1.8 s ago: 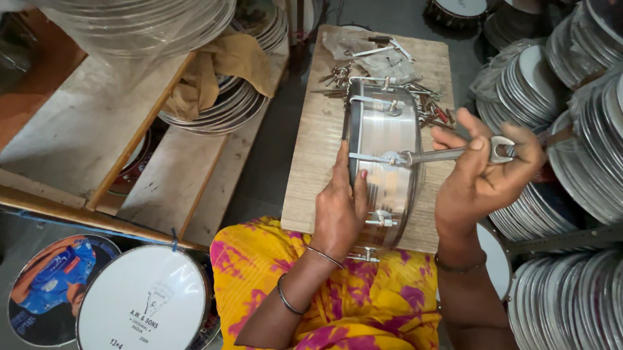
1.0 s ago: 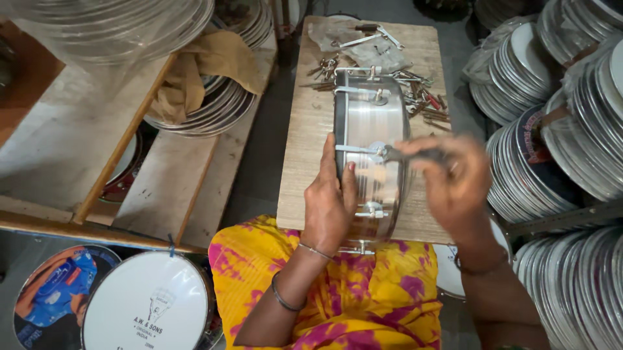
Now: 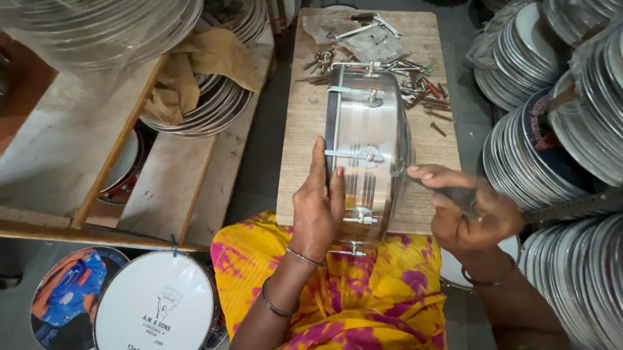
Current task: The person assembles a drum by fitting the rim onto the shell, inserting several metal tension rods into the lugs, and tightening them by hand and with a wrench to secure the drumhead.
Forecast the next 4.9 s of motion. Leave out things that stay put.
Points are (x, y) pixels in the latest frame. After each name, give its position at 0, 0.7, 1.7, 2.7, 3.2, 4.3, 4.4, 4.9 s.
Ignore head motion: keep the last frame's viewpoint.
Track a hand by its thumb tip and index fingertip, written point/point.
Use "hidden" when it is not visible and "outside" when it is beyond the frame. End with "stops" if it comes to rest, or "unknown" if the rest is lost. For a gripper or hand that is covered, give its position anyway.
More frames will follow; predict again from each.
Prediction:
metal snare drum: (368, 157) (392, 162) (398, 160) (397, 161) (397, 160) (386, 162) stops
steel open-ended wrench: (445, 190) (441, 125) (466, 185) (451, 137) (452, 179) (453, 135) (466, 161) (435, 127)
left hand: (339, 172)/(315, 137) (364, 176)/(347, 138) (368, 177)/(354, 139) (370, 174)/(355, 136) (367, 176)/(354, 137) (357, 178)/(338, 143) stops
right hand: (442, 192)/(483, 175) (457, 107)/(474, 70) (462, 191)/(515, 176) (474, 113)/(498, 72) (450, 191)/(495, 168) (471, 118)/(506, 78) (469, 162)/(518, 133) (444, 107)/(452, 74)

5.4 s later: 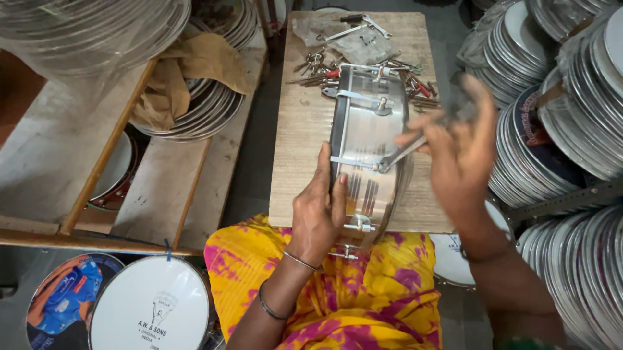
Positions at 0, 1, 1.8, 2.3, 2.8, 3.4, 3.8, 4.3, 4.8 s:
steel open-ended wrench: (421, 140) (437, 169) (399, 185) (410, 184) (414, 181) (411, 178) (406, 187) (409, 182) (418, 185)
left hand: (340, 179)/(322, 143) (330, 183)/(310, 149) (333, 185)/(310, 150) (341, 185)/(318, 151) (340, 182)/(316, 150) (342, 180)/(321, 154) (336, 182)/(316, 156) (341, 184)/(320, 158) (348, 185)/(320, 159)
right hand: (436, 127)/(465, 88) (418, 140)/(427, 133) (372, 183)/(393, 155) (383, 176)/(408, 144) (386, 175)/(424, 135) (386, 170)/(408, 150) (376, 181)/(410, 151) (384, 174)/(404, 145) (391, 176)/(429, 139)

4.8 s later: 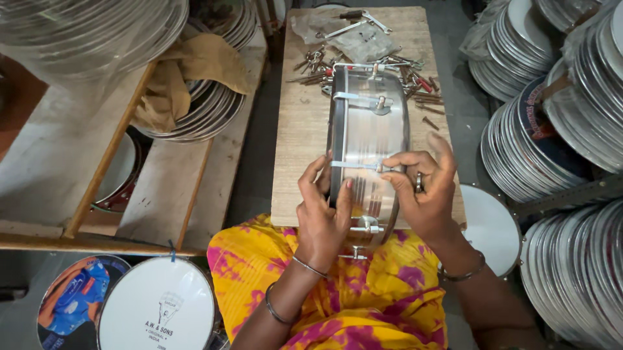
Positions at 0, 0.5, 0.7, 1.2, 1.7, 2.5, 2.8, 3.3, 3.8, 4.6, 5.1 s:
metal snare drum: (369, 158) (370, 164) (372, 174) (376, 181) (369, 178) (367, 183) (368, 183) (363, 183) (363, 181) (365, 181) (369, 183)
steel open-ended wrench: (419, 182) (417, 200) (412, 224) (463, 192) (424, 173) (402, 121) (443, 156) (403, 135) (420, 170) (435, 164) (393, 128)
left hand: (348, 183)/(320, 157) (339, 149)/(286, 100) (362, 159)/(337, 111) (355, 183)/(337, 145) (350, 185)/(331, 146) (345, 187)/(329, 148) (342, 192)/(326, 153) stops
right hand: (391, 173)/(429, 136) (389, 191)/(415, 165) (381, 216)/(401, 195) (567, 199)/(548, 174) (472, 162)/(482, 148) (393, 76)/(394, 79) (456, 131)/(478, 120) (404, 86)/(412, 78) (434, 146)/(450, 141) (466, 141)/(484, 138) (389, 84)/(390, 73)

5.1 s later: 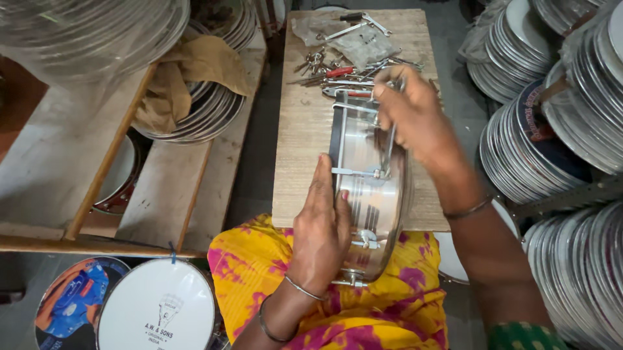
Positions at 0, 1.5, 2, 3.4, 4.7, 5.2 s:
metal snare drum: (368, 187) (360, 183) (359, 185) (355, 187) (354, 186) (358, 182)
steel open-ended wrench: (392, 128) (417, 166) (422, 147) (384, 137) (432, 150) (389, 137)
left hand: (340, 195)/(322, 156) (336, 198)/(314, 158) (334, 198)/(313, 159) (332, 202)/(309, 162) (335, 202)/(312, 163) (337, 204)/(315, 164)
right hand: (387, 83)/(388, 72) (443, 143)/(458, 133) (435, 102)/(442, 85) (379, 87)/(382, 65) (448, 120)/(465, 100) (389, 104)/(395, 79)

